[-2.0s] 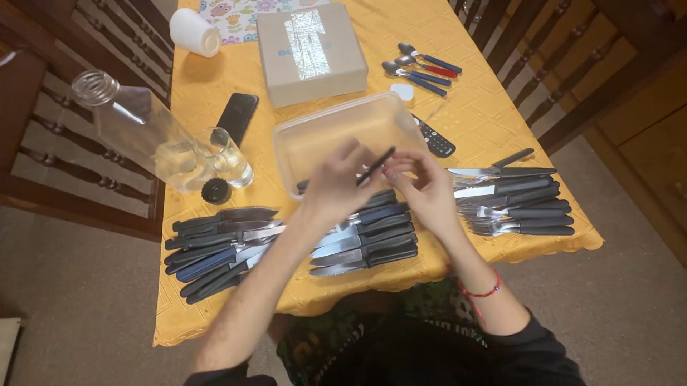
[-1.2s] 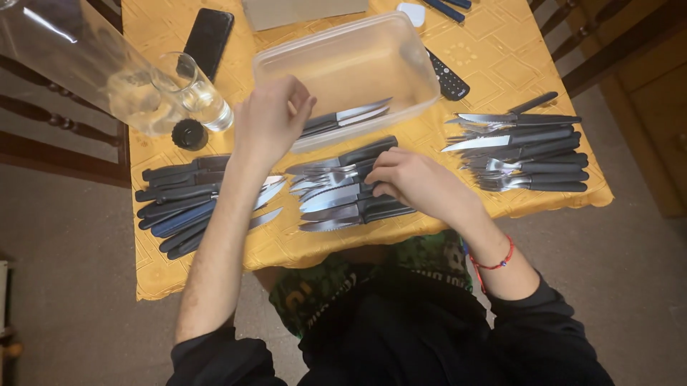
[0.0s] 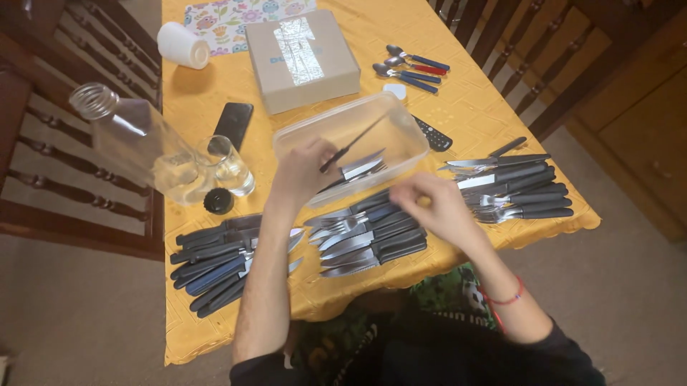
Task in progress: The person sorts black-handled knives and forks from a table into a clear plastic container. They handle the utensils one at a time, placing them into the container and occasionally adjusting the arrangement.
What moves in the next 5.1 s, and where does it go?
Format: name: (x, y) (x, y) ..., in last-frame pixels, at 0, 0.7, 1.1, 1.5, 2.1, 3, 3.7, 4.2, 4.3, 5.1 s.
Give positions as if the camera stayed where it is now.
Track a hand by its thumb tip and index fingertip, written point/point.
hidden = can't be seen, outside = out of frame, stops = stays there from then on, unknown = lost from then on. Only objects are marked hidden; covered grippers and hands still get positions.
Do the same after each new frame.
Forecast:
black-handled knife: (352, 144) (355, 144) (363, 234) (362, 231) (362, 231) (362, 231) (362, 231) (362, 231) (362, 231) hidden
black-handled knife: hidden hidden (342, 173) (340, 171) (366, 143) (348, 208) stops
black-handled knife: hidden hidden hidden hidden hidden (341, 173) (339, 143) (369, 147) (373, 146) (366, 242)
left hand: (333, 168)/(333, 155) (334, 162)/(336, 156) (325, 186)/(327, 168) (319, 183)/(321, 175) (355, 162)/(357, 164) (325, 184)/(327, 172) (323, 153)/(320, 155) (356, 165)/(363, 159) (364, 171)/(364, 163) (323, 186)/(331, 184)
right hand: (396, 199)/(391, 192) (357, 170)/(354, 155) (376, 235)/(375, 225) (377, 227)/(380, 218) (354, 166)/(361, 147) (369, 205)/(376, 209) (377, 183)/(365, 177) (357, 168)/(359, 151) (358, 166)/(361, 150) (382, 242)/(382, 236)

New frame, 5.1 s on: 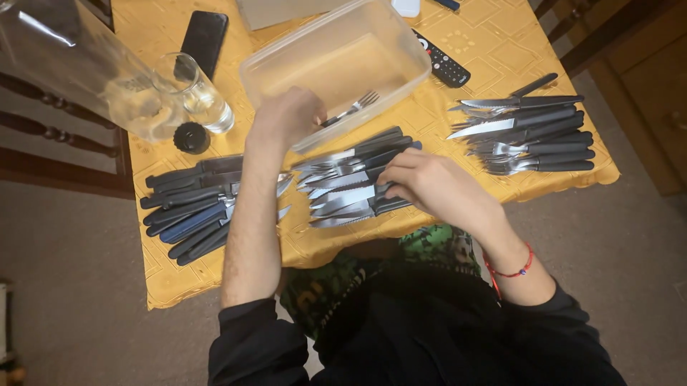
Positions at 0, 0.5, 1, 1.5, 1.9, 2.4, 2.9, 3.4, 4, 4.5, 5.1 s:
black-handled knife: (349, 150) (349, 150) (349, 150) (349, 150) (349, 150) (349, 150) (349, 150) (349, 150) (349, 150) (349, 150) (363, 146)
black-handled fork: (341, 115) (338, 92) (383, 86) (366, 150) (361, 183) (361, 190) stops
black-handled knife: (306, 143) (306, 143) (320, 130) (328, 123) (327, 123) (347, 59) (402, 77) (358, 149) (357, 170) stops
left hand: (317, 125)/(326, 122) (324, 111)/(316, 105) (376, 104)/(370, 99) (329, 116)/(328, 113) (314, 131)/(321, 121) (322, 93)/(313, 88) (379, 108)/(372, 100) (348, 101)/(335, 124) (341, 102)/(334, 120) (340, 100)/(322, 111) (346, 160)/(360, 145)
right hand: (383, 194)/(383, 186) (382, 186)/(382, 177) (370, 107)/(380, 91) (385, 152)/(374, 144) (381, 179)/(375, 176) (384, 153)/(384, 152) (373, 104)/(386, 77) (376, 159)/(374, 142) (373, 168)/(375, 161) (434, 181)/(436, 178) (437, 180)/(439, 177)

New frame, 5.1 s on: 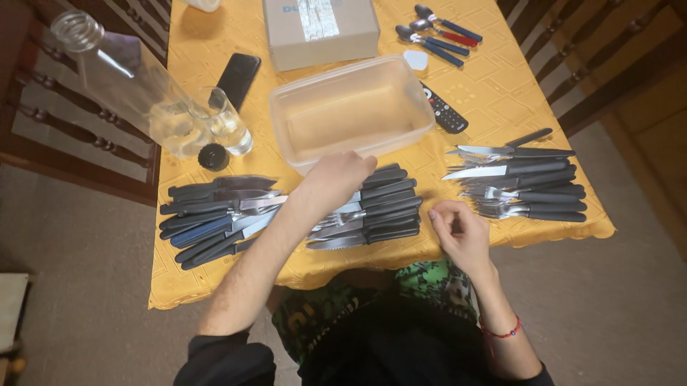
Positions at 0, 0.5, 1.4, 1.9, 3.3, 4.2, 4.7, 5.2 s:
black-handled knife: (365, 175) (395, 177) (338, 129) hidden (341, 112) (355, 142) (344, 151) (347, 144)
black-handled knife: (370, 192) (370, 192) (370, 192) (370, 192) (370, 192) (357, 200) (351, 180) (400, 77)
left hand: (350, 186)/(363, 174) (388, 187)/(396, 175) (288, 88)/(289, 93) (292, 93)/(294, 99) (262, 85)/(273, 97) (336, 150)/(338, 143) (341, 152)/(342, 150) (359, 106)/(350, 94)
right hand: (432, 213)/(434, 210) (424, 201)/(428, 192) (351, 134)/(348, 127) (340, 160)/(331, 157) (354, 136)/(349, 128) (372, 193)/(372, 190) (374, 184)/(370, 172) (371, 95)/(379, 88)

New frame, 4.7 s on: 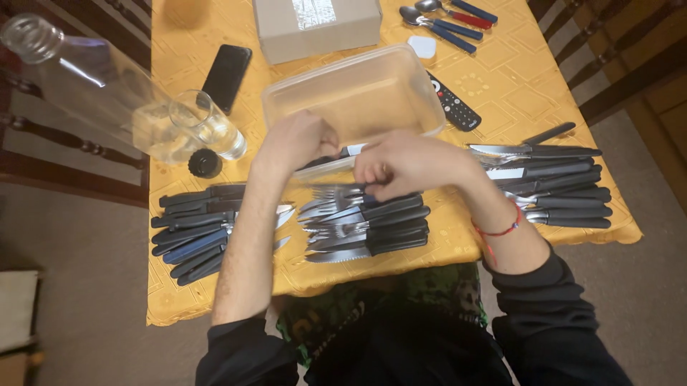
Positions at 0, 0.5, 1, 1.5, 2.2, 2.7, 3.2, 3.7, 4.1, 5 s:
black-handled knife: (349, 186) (400, 76) (356, 101) (344, 137) (339, 145) stops
black-handled fork: hidden (353, 185) (353, 185) (348, 190) (349, 194) (375, 116) (357, 101) (342, 118) (338, 133) (337, 138)
black-handled knife: hidden hidden hidden hidden hidden (347, 194) (347, 194) (347, 194) (343, 195) (366, 131)
left hand: (338, 153)/(339, 151) (355, 111)/(345, 97) (326, 119)/(329, 108) (324, 147)/(325, 141) (319, 131)/(320, 125) (341, 99)/(337, 99) (339, 111)/(338, 100) (317, 134)/(316, 125) (316, 136)/(316, 133) (309, 125)/(322, 120)
right hand: (374, 196)/(369, 183) (369, 99)/(377, 91) (376, 176)/(369, 171) (370, 176)/(363, 180) (356, 192)/(358, 193) (374, 118)/(384, 110) (367, 110)/(382, 110) (359, 179)/(362, 181) (360, 175)/(355, 181) (357, 142)/(373, 141)

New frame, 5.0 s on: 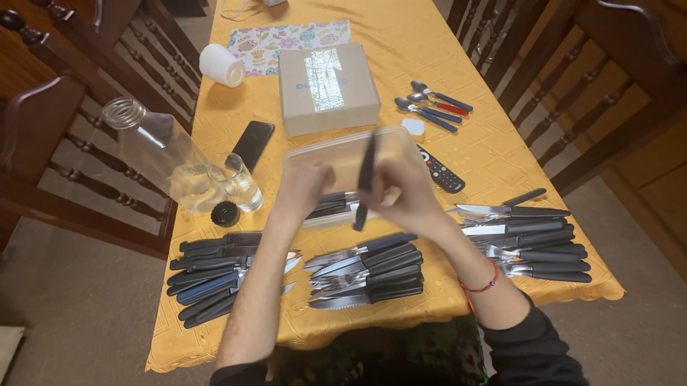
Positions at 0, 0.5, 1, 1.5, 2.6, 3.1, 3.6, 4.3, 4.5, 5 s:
black-handled knife: (366, 180) (383, 154) (349, 165) (343, 182) hidden hidden (341, 183) stops
blue-handled fork: (365, 248) (365, 248) (365, 248) (353, 248) (372, 173) (359, 159) (338, 176) stops
black-handled fork: hidden hidden hidden hidden (357, 243) (357, 243) (351, 247) (351, 247) (354, 242) (377, 161)
left hand: (319, 185)/(331, 181) (353, 175)/(356, 162) (321, 184)/(329, 169) (322, 186)/(325, 186) (360, 184)/(356, 165) (354, 174)/(361, 157) (321, 185)/(322, 173) (320, 180)/(322, 179) (316, 183)/(322, 183) (340, 160)/(347, 151)
right hand: (359, 195)/(373, 194) (374, 159)/(381, 156) (362, 216)/(368, 218) (361, 250)/(362, 248) (374, 172)/(375, 166) (371, 171)/(379, 169) (360, 246)/(359, 245) (362, 246)/(360, 244) (367, 245)/(369, 244) (364, 182)/(374, 173)

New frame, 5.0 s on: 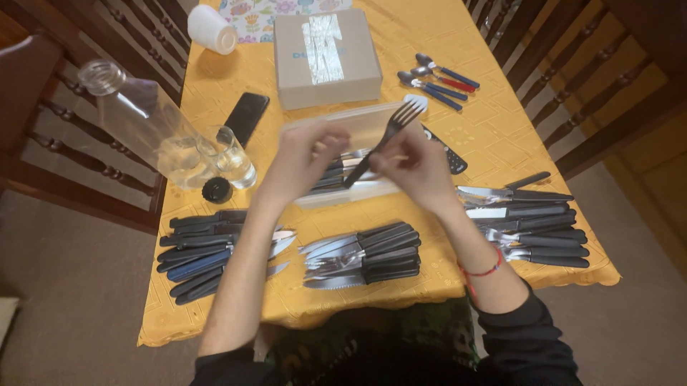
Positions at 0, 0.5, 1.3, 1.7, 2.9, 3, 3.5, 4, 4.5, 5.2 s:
black-handled fork: (382, 144) (350, 135) (339, 154) (339, 154) (339, 154) (339, 154) (339, 154) (339, 154) hidden hidden
black-handled knife: (353, 238) (353, 238) (348, 228) (376, 160) (339, 144) stops
black-handled knife: (354, 246) (354, 246) (354, 246) (354, 246) (352, 244) (352, 243) (352, 243) (343, 189) (373, 147) (362, 151)
left hand: (342, 142)/(351, 133) (320, 147)/(327, 140) (317, 149)/(319, 146) (335, 148)/(340, 146) (317, 150)/(319, 149) (318, 149)/(319, 148) (313, 140)/(316, 146) (319, 138)/(324, 135) (356, 170)/(351, 157) (345, 164)/(340, 151)
right hand: (367, 166)/(378, 157) (368, 235)/(367, 225) (370, 233)/(372, 227) (361, 183)/(365, 171) (360, 243)/(356, 241) (361, 243)/(357, 240) (363, 245)/(362, 242) (362, 198)/(359, 197) (378, 153)/(377, 156) (366, 161)/(361, 155)

